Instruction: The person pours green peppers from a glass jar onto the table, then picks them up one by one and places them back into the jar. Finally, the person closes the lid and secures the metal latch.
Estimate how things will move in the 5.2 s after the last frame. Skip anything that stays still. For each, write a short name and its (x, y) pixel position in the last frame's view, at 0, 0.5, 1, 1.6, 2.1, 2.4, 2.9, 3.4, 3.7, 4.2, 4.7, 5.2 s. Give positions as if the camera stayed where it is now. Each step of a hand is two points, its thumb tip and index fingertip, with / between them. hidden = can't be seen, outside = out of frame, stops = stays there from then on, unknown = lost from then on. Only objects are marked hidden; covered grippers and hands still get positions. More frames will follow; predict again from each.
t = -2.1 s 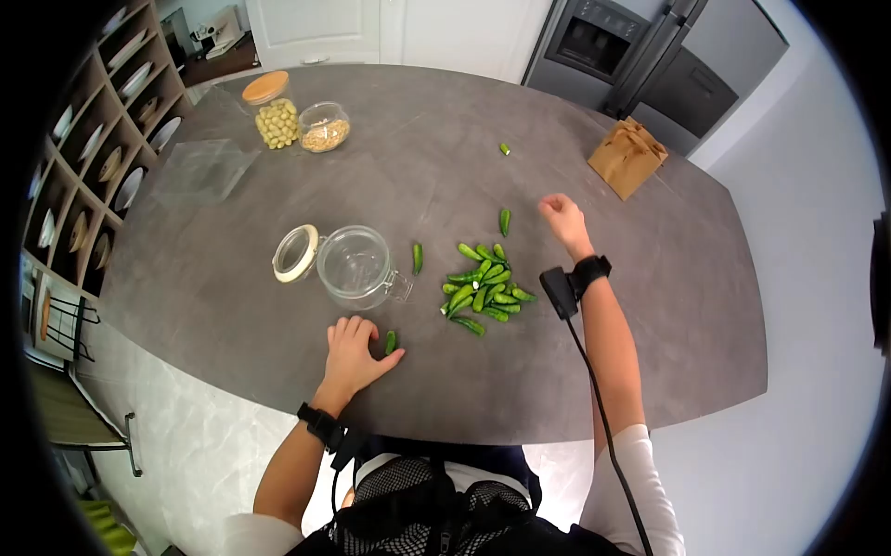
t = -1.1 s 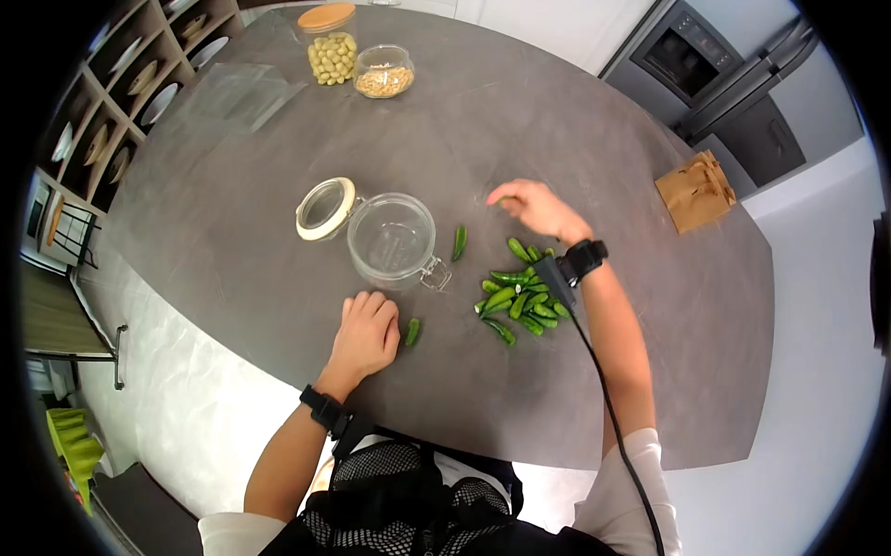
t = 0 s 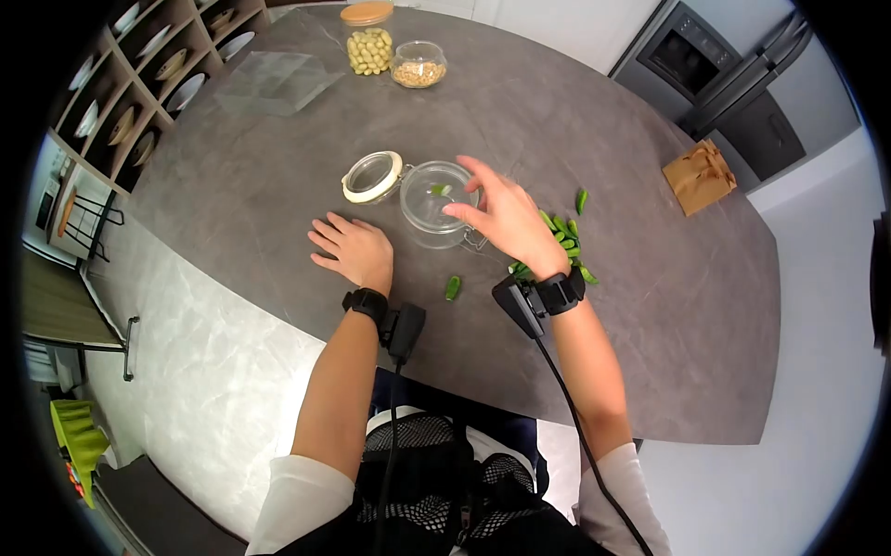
small green pepper: (452, 286) (452, 286) (452, 296) (442, 243) stops
long green pepper: (532, 290) (532, 290) (532, 290) (532, 290) (532, 290) (532, 290) (532, 290) (460, 193) (441, 206) stops
small green pepper: (531, 259) (531, 259) (531, 259) (531, 259) (531, 259) (531, 259) (531, 259) (531, 259) (531, 259) (528, 259) (517, 236) (426, 208)
right hand: (455, 206)/(465, 167) (488, 279)/(483, 264) (467, 301)/(451, 291) (466, 216)/(480, 181) (566, 306)/(571, 298) (573, 290)/(569, 290) (535, 302)/(545, 295) (474, 219)/(486, 211) (524, 205)/(531, 200) (538, 269)/(533, 254) (518, 256)/(527, 243) (526, 229)/(532, 215)

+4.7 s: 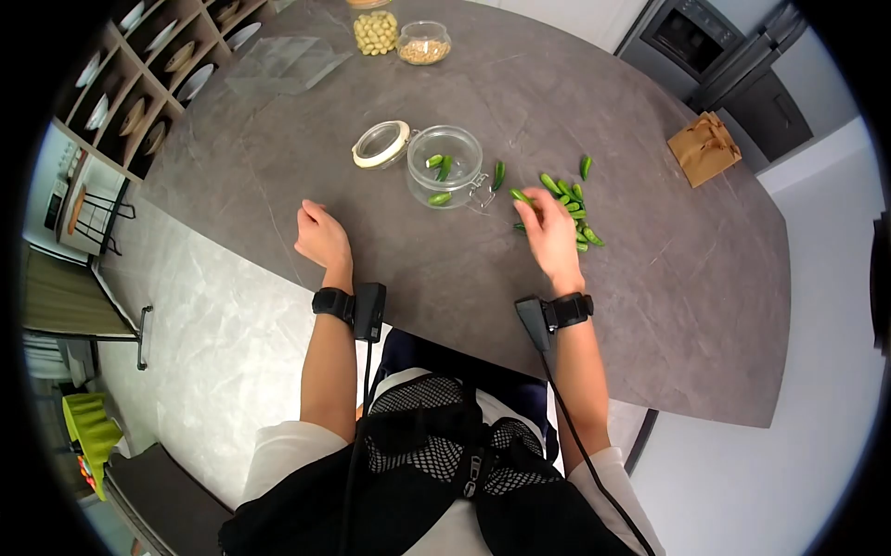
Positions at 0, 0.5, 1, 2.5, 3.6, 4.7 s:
small green pepper: (522, 197) (433, 170) (433, 170) hidden hidden hidden
long green pepper: hidden hidden hidden hidden (548, 230) (479, 150)
right hand: (523, 213)/(531, 201) (530, 186)/(535, 173) (565, 240)/(573, 229) (474, 166)/(482, 147) (543, 236)/(549, 225) (501, 152)/(492, 144)

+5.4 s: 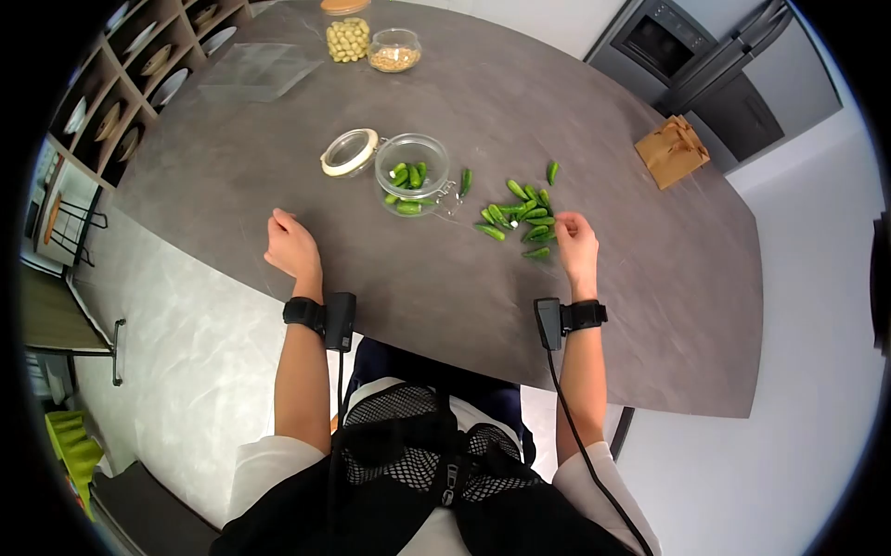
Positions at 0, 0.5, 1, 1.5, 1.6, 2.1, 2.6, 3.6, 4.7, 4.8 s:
small green pepper: (536, 252) (499, 202) (448, 139) hidden hidden hidden hidden hidden hidden hidden
small green pepper: (567, 239) (567, 239) (567, 239) (567, 239) (564, 235) (469, 169) (425, 175) hidden hidden hidden
right hand: (559, 222)/(561, 215) (503, 230)/(504, 217) (445, 148)/(449, 129) (573, 220)/(571, 211) (572, 239)/(572, 228) (471, 179)/(475, 166) (541, 161)/(543, 150) (480, 157)/(474, 144) (499, 175)/(508, 167) (506, 207)/(513, 201)

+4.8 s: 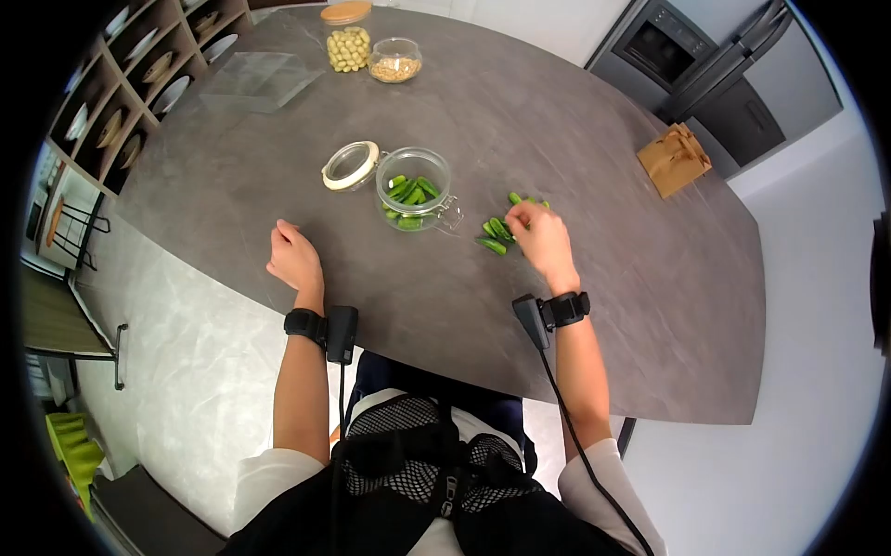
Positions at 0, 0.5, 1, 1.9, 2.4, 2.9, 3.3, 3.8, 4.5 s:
small green pepper: (498, 228) (498, 228) (491, 211) (473, 169) hidden hidden hidden hidden hidden
small green pepper: hidden (533, 206) hidden hidden (536, 198) (508, 164) hidden hidden hidden
small green pepper: (515, 199) (515, 199) (515, 199) (515, 199) (515, 199) (517, 193) (519, 187) (522, 180) hidden
small green pepper: hidden (549, 211) (549, 211) (549, 211) (549, 211) (549, 211) (549, 211) (549, 211) (560, 196)
right hand: (507, 221)/(515, 214) (494, 254)/(498, 245) (471, 170)/(483, 157) (466, 183)/(474, 161) (534, 198)/(534, 186) (505, 173)/(509, 152) (475, 164)/(478, 146) (522, 184)/(518, 164) (554, 199)/(558, 186)

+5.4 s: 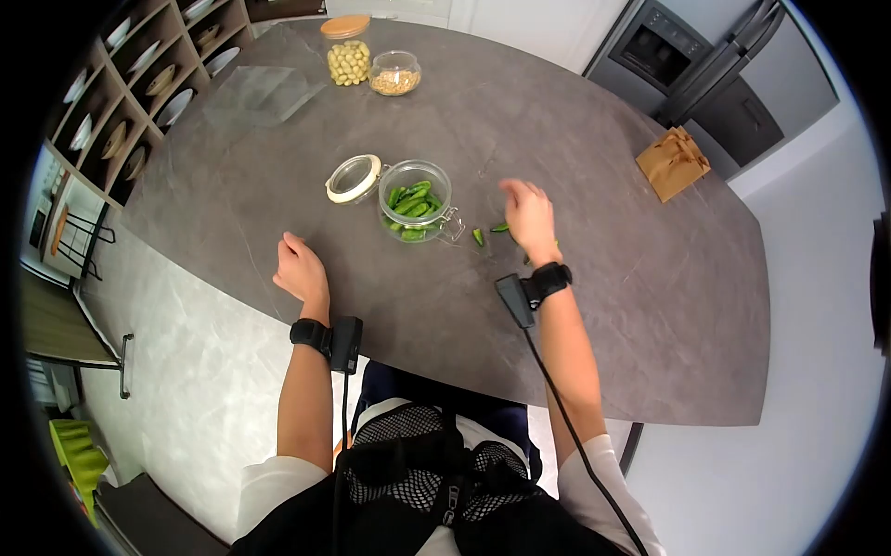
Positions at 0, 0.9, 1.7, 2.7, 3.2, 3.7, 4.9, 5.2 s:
long green pepper: (541, 252) (541, 252) (541, 252) (538, 249) (469, 187) hidden hidden hidden
small green pepper: (537, 235) (537, 235) (537, 235) (537, 235) (537, 235) (537, 235) (541, 245) (490, 197)
right hand: (510, 198)/(504, 183) (441, 183)/(448, 159) (552, 270)/(554, 255) (549, 257)/(550, 249) (481, 198)/(482, 179) (553, 246)/(553, 234) (546, 251)/(545, 239) (508, 211)/(509, 198)

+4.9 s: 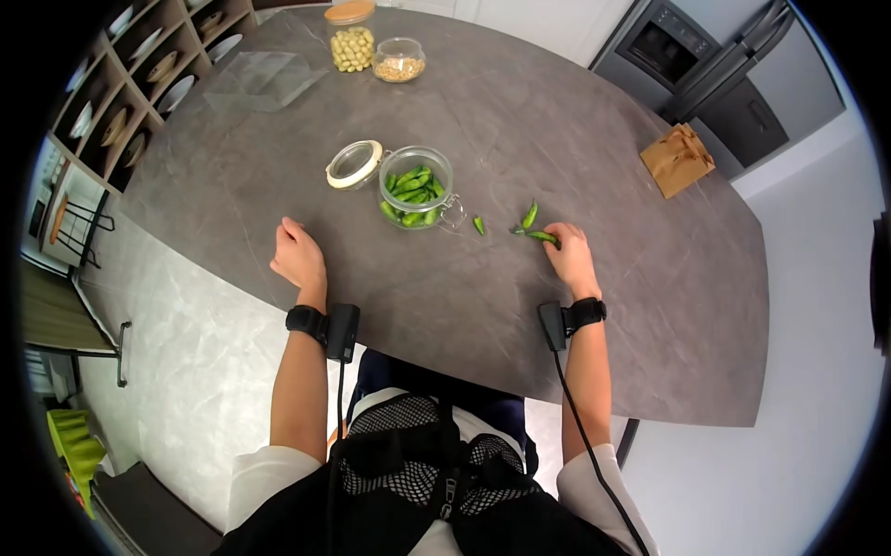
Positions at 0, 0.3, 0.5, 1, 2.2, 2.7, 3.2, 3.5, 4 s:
small green pepper: (543, 236) (492, 185) hidden hidden hidden hidden hidden hidden hidden
tiny dark green pepper scrap: (518, 231) (518, 231) (518, 231) (518, 231) (493, 218) hidden hidden hidden hidden
left hand: (287, 219)/(299, 230) (287, 218)/(299, 229) (286, 220)/(299, 230) (286, 218)/(299, 231) (286, 220)/(300, 230) (285, 219)/(300, 230) (285, 220)/(299, 231) (286, 220)/(299, 229) (331, 172)/(350, 185)
right hand: (548, 242)/(547, 230) (511, 200)/(512, 187) (456, 173)/(458, 159) (551, 224)/(546, 216) (492, 221)/(496, 215) (479, 227)/(480, 219) (446, 177)/(457, 156) (486, 233)/(492, 225) (459, 220)/(453, 217)

